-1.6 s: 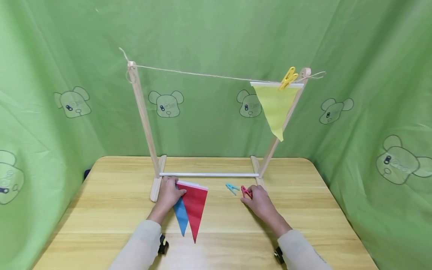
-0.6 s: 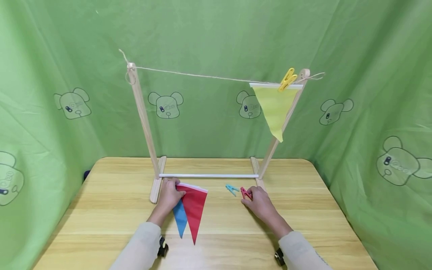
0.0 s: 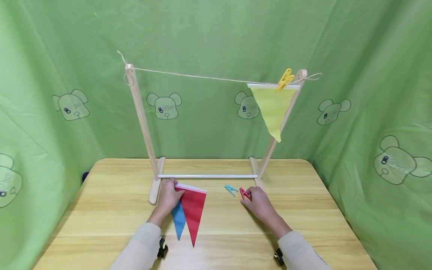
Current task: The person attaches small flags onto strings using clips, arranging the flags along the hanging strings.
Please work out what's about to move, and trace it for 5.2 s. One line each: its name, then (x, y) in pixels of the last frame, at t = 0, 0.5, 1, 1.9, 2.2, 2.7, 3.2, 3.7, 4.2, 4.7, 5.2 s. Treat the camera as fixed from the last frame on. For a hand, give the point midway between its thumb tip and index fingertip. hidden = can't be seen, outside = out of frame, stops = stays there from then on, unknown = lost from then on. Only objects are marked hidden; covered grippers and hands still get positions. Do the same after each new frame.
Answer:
red triangular flag: (193, 208) (192, 210) (192, 210) (193, 210) (192, 210) (192, 211) (193, 208) (195, 208) (196, 206) (199, 203) (198, 198)
red clothespin: (245, 194) (245, 194) (245, 194) (245, 194) (245, 194) (245, 194) (245, 192) (245, 190) (247, 188) (247, 184) (246, 181)
left hand: (192, 186) (192, 188) (193, 190) (194, 189) (194, 189) (194, 189) (195, 188) (197, 188) (198, 186) (200, 184) (202, 181)
right hand: (254, 198) (254, 197) (254, 197) (254, 197) (254, 196) (255, 195) (256, 193) (256, 193) (258, 188) (258, 186) (258, 182)

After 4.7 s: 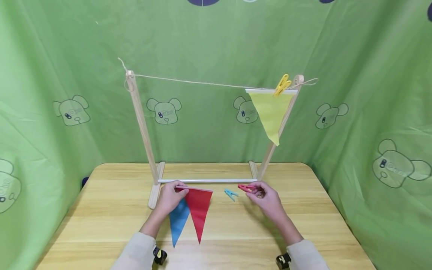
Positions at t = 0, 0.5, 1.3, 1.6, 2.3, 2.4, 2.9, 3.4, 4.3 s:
red triangular flag: (198, 207) (198, 202) (198, 193) (199, 189) (198, 181) (199, 182) (200, 177) (202, 171) (200, 158)
red clothespin: (246, 188) (246, 185) (248, 179) (247, 175) (245, 165) (246, 164) (246, 160) (247, 155) (249, 144)
left hand: (199, 188) (201, 185) (201, 178) (201, 175) (201, 167) (201, 166) (201, 162) (202, 154) (199, 142)
right hand: (258, 190) (257, 186) (259, 180) (260, 175) (259, 166) (259, 165) (260, 161) (261, 155) (263, 145)

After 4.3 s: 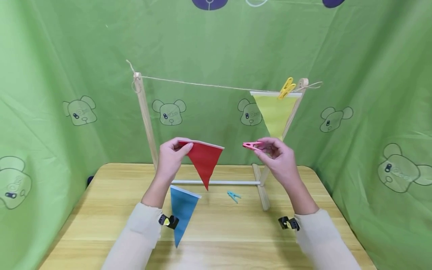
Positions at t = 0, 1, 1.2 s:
red triangular flag: (205, 159) (209, 151) (211, 150)
red clothespin: (252, 146) (255, 132) (257, 127)
left hand: (203, 143) (207, 135) (208, 132)
right hand: (267, 147) (270, 134) (272, 129)

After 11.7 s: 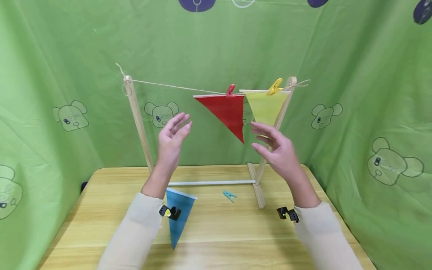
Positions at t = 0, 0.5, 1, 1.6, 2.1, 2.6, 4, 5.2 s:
left hand: (198, 119) (193, 130) (194, 146) (194, 161) (192, 167) (187, 173) (182, 188) (182, 189)
right hand: (263, 135) (259, 148) (255, 156) (253, 167) (251, 176) (244, 185) (239, 193) (239, 197)

